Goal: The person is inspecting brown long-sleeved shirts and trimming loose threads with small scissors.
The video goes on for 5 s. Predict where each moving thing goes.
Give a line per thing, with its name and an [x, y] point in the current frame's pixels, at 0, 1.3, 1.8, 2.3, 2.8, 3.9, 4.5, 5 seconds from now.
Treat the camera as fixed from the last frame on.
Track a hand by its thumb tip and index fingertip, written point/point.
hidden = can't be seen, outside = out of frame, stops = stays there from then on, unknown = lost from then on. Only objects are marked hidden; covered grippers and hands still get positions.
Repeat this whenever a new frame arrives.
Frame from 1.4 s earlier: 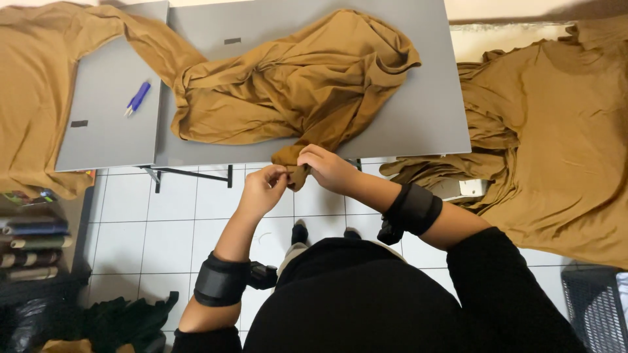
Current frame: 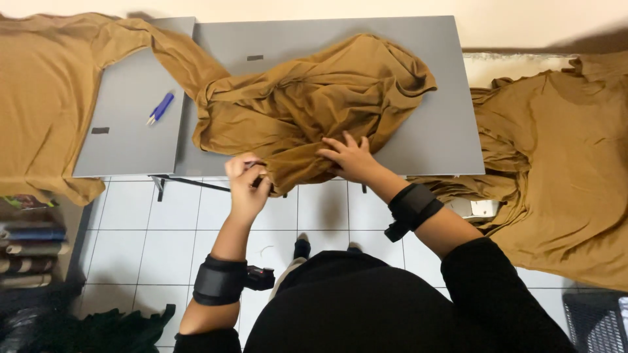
brown long-sleeved shirt: [316, 106] [307, 99] [303, 97] [312, 97] [323, 101] stops
left hand: [268, 175]/[263, 172] [294, 156]/[288, 155] [292, 160]/[284, 156] [305, 175]/[308, 167] [303, 189]/[300, 181] [286, 179]/[290, 170] [272, 160]/[274, 153] [227, 168]/[232, 156]
right hand: [333, 172]/[319, 153] [318, 154]/[323, 158] [317, 157]/[321, 139] [326, 153]/[322, 152] [310, 160]/[306, 160] [308, 160]/[308, 157] [312, 167]/[312, 160] [361, 140]/[362, 119]

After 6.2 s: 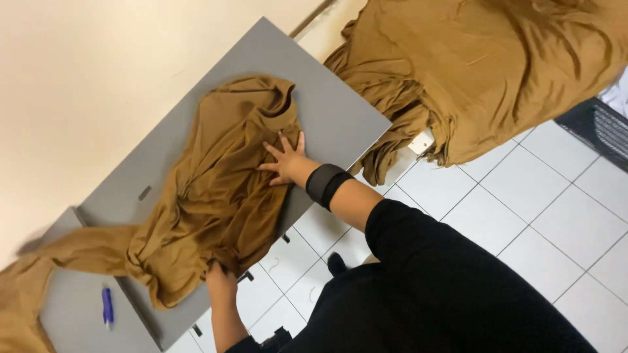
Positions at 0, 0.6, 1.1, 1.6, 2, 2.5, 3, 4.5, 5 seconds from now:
brown long-sleeved shirt: [224, 191] [226, 190] [219, 200] [221, 190] [220, 184] [221, 181] [209, 189] [198, 221] [196, 217]
left hand: [228, 269]/[220, 256] [224, 272]/[202, 264] [211, 309]/[188, 305] outside [264, 298]/[258, 291] [272, 267]/[263, 262] outside/[200, 329] [209, 281]/[190, 283] [208, 281]/[213, 280]
right hand: [269, 186]/[258, 167] [272, 187]/[263, 168] [272, 189]/[263, 169] [272, 186]/[261, 166] [271, 185]/[261, 164] [272, 184]/[262, 164] [269, 182]/[257, 166] [243, 261]/[240, 253] [224, 267]/[223, 261]

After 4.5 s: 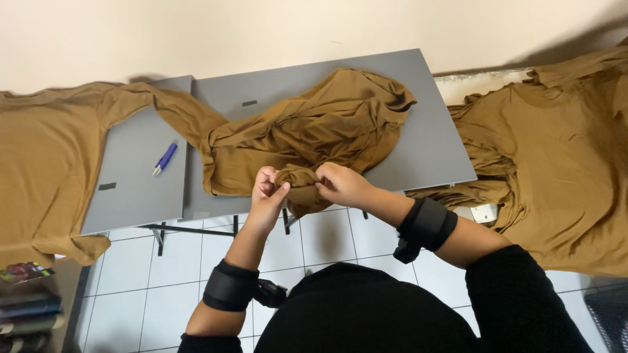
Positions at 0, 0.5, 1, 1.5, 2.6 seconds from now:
left hand: [284, 184]/[272, 175] [275, 188]/[282, 188] [282, 188]/[283, 173] [181, 210]/[168, 214] [130, 291]/[138, 282]
right hand: [317, 188]/[320, 181] [301, 183]/[304, 178] [303, 172]/[297, 172] [349, 163]/[344, 138] [357, 169]/[346, 156]

